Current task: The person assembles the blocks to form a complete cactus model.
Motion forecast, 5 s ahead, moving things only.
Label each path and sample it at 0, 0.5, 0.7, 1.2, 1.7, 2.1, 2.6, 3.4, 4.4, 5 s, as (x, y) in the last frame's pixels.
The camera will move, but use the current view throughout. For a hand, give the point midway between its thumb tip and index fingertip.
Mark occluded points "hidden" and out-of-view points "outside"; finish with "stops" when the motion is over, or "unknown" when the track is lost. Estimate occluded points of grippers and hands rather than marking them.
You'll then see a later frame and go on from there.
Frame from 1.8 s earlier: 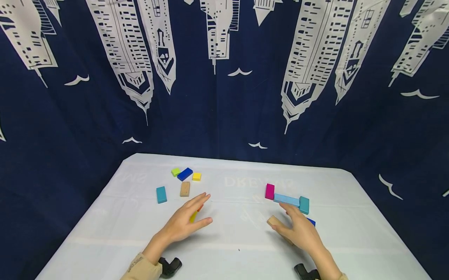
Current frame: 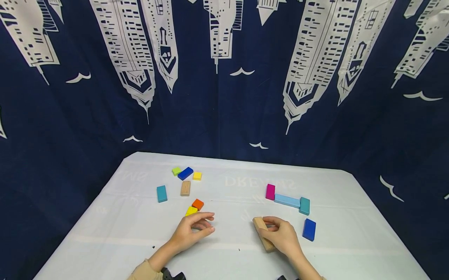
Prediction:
long natural wooden block: (265, 234) (249, 240) (245, 240) (237, 244) (236, 246) (233, 247) stops
left hand: (219, 221) (226, 229) (228, 229) (230, 233) (232, 237) (233, 243) (233, 253) (233, 256) stops
right hand: (265, 225) (249, 231) (246, 230) (238, 234) (237, 236) (235, 239) (237, 250) (238, 254) (241, 241) (264, 215)

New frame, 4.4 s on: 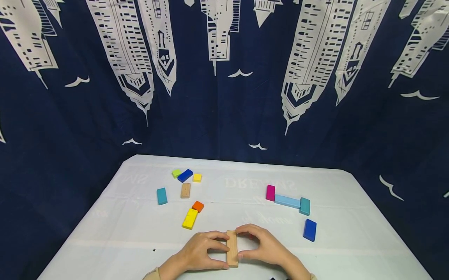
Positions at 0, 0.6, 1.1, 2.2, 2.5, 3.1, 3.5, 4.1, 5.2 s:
long light blue block: (288, 201) (288, 201) (288, 201) (286, 201) (285, 202) (280, 201) (268, 199) (246, 209) (239, 217)
right hand: (242, 243) (264, 216) (284, 196) (290, 198) (289, 199) (283, 197) (270, 196) (250, 205) (246, 213)

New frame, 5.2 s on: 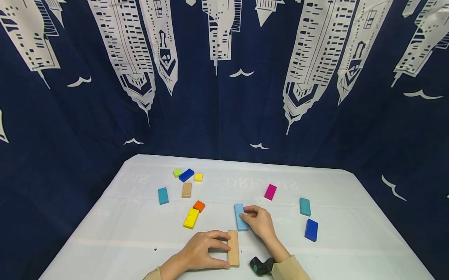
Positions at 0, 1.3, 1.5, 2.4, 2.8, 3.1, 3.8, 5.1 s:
long natural wooden block: (234, 249) (234, 250) (233, 251) (232, 258) (231, 262) (231, 264) (231, 265) hidden
long light blue block: (241, 217) (234, 218) (233, 219) (232, 224) (231, 228) stops
right hand: (247, 212) (240, 213) (240, 213) (237, 219) stops

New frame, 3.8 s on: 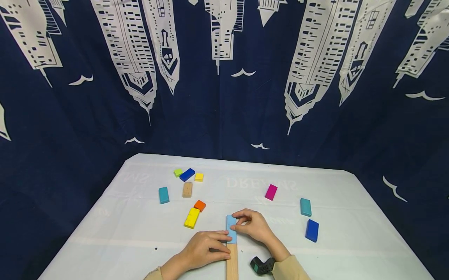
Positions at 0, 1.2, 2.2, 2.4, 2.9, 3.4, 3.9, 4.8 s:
right hand: (237, 222) (237, 221) (230, 206) (223, 201) (211, 200) (208, 202) stops

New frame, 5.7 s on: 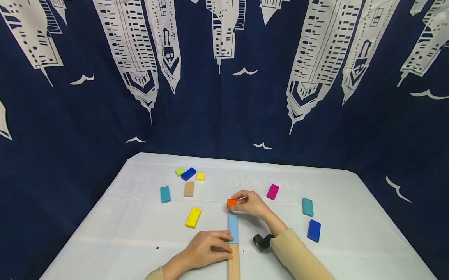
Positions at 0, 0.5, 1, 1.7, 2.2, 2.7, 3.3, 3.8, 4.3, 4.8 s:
right hand: (236, 204) (238, 208) (239, 208) (239, 208) (239, 209) (240, 208) (245, 202) (269, 194) (280, 191) (280, 192)

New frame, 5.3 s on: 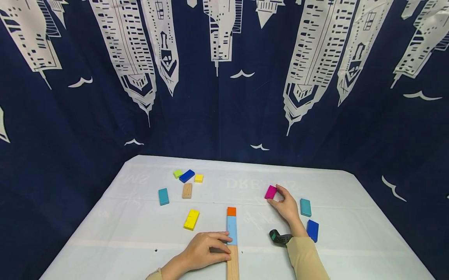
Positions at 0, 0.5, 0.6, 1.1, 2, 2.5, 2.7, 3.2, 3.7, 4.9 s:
magenta block: (270, 193) (269, 196) (268, 197) (262, 205) (257, 214) (256, 217) (254, 218) (249, 222) (247, 223) (246, 225)
right hand: (278, 193) (275, 196) (274, 197) (265, 204) (256, 214) (256, 217) (256, 219) (252, 221) (249, 224) (260, 215)

